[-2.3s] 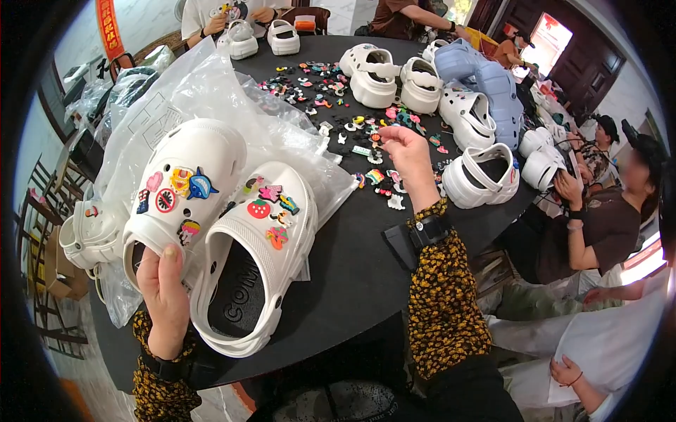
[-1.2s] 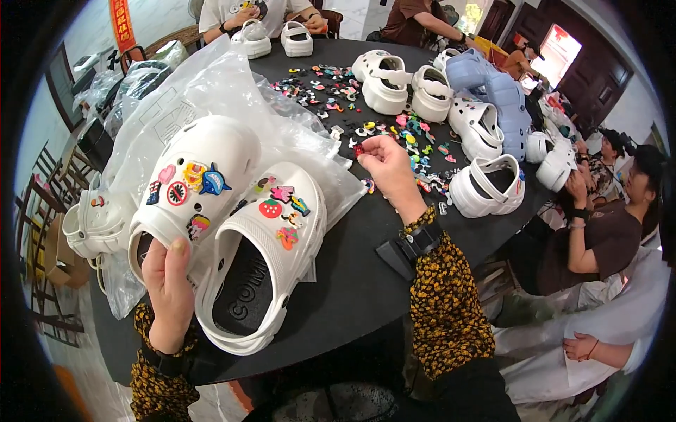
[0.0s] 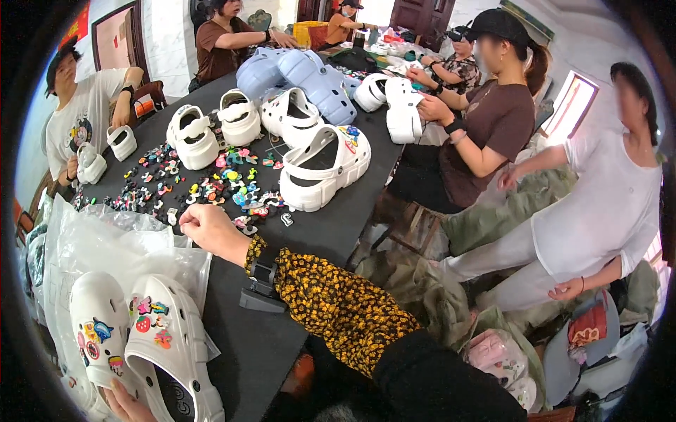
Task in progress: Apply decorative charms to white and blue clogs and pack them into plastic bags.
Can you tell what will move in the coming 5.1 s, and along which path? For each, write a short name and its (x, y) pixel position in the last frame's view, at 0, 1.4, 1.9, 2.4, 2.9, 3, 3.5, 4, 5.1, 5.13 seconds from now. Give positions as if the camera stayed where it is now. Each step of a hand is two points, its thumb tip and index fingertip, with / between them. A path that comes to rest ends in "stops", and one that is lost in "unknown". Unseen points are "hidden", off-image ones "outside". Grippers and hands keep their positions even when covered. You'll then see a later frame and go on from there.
white clog with shark and heart charms: (102, 335) (104, 336) (105, 336) (106, 336) (109, 345) (106, 347) (96, 355) (98, 363) (102, 369) (103, 370)
small red and black charm: hidden hidden hidden hidden hidden hidden (96, 325) (98, 352) (105, 349) (104, 350)
left hand: (123, 374)/(115, 375) (123, 384)/(105, 373) (114, 381)/(105, 372) (112, 383)/(106, 372) (131, 384)/(128, 373) (126, 379)/(124, 366) (111, 378)/(111, 360) (117, 380)/(113, 362) (124, 380)/(117, 364) (125, 380)/(117, 364)
right hand: (184, 228)/(185, 225) (182, 222)/(185, 226) (182, 224)/(184, 228) (181, 224)/(183, 223) (192, 221)/(193, 215) (190, 213)/(190, 206) (105, 335)/(94, 320) (110, 354)/(97, 351) (114, 348)/(107, 346) (114, 349)/(106, 348)

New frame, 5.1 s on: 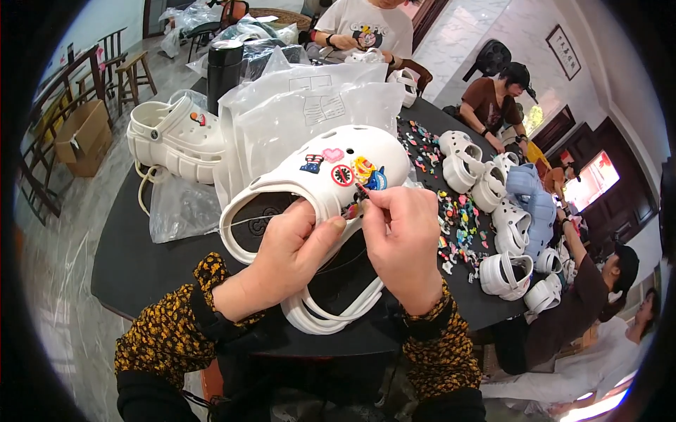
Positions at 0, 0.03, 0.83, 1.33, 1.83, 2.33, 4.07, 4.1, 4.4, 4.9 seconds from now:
white clog with shark and heart charms: (317, 188) (317, 188) (317, 194) (319, 196) (309, 198) (326, 193) (494, 179) (482, 183) (479, 190) (482, 192)
white clog with strawberry and flower charms: (338, 283) (338, 283) (338, 283) (338, 283) (338, 283) (358, 268) (510, 223) (507, 222) (517, 228) (519, 231)
small red and black charm: (360, 193) (360, 193) (352, 203) (350, 202) (353, 188) hidden hidden hidden hidden hidden
left hand: (336, 224)/(341, 208) (337, 225)/(341, 208) (340, 237)/(340, 222) (339, 238)/(337, 224) (322, 211)/(324, 197) (299, 223)/(315, 211) (250, 209)/(262, 189) (250, 210)/(262, 189) (263, 228)/(285, 205) (302, 257)/(328, 229)
right hand: (368, 206)/(376, 200) (368, 205)/(375, 200) (366, 240)/(361, 208) (366, 237)/(359, 213) (405, 230)/(395, 210) (370, 232)/(364, 207) (531, 196)/(529, 184) (522, 201)/(522, 189) (488, 222)/(493, 207) (466, 214)/(467, 203)

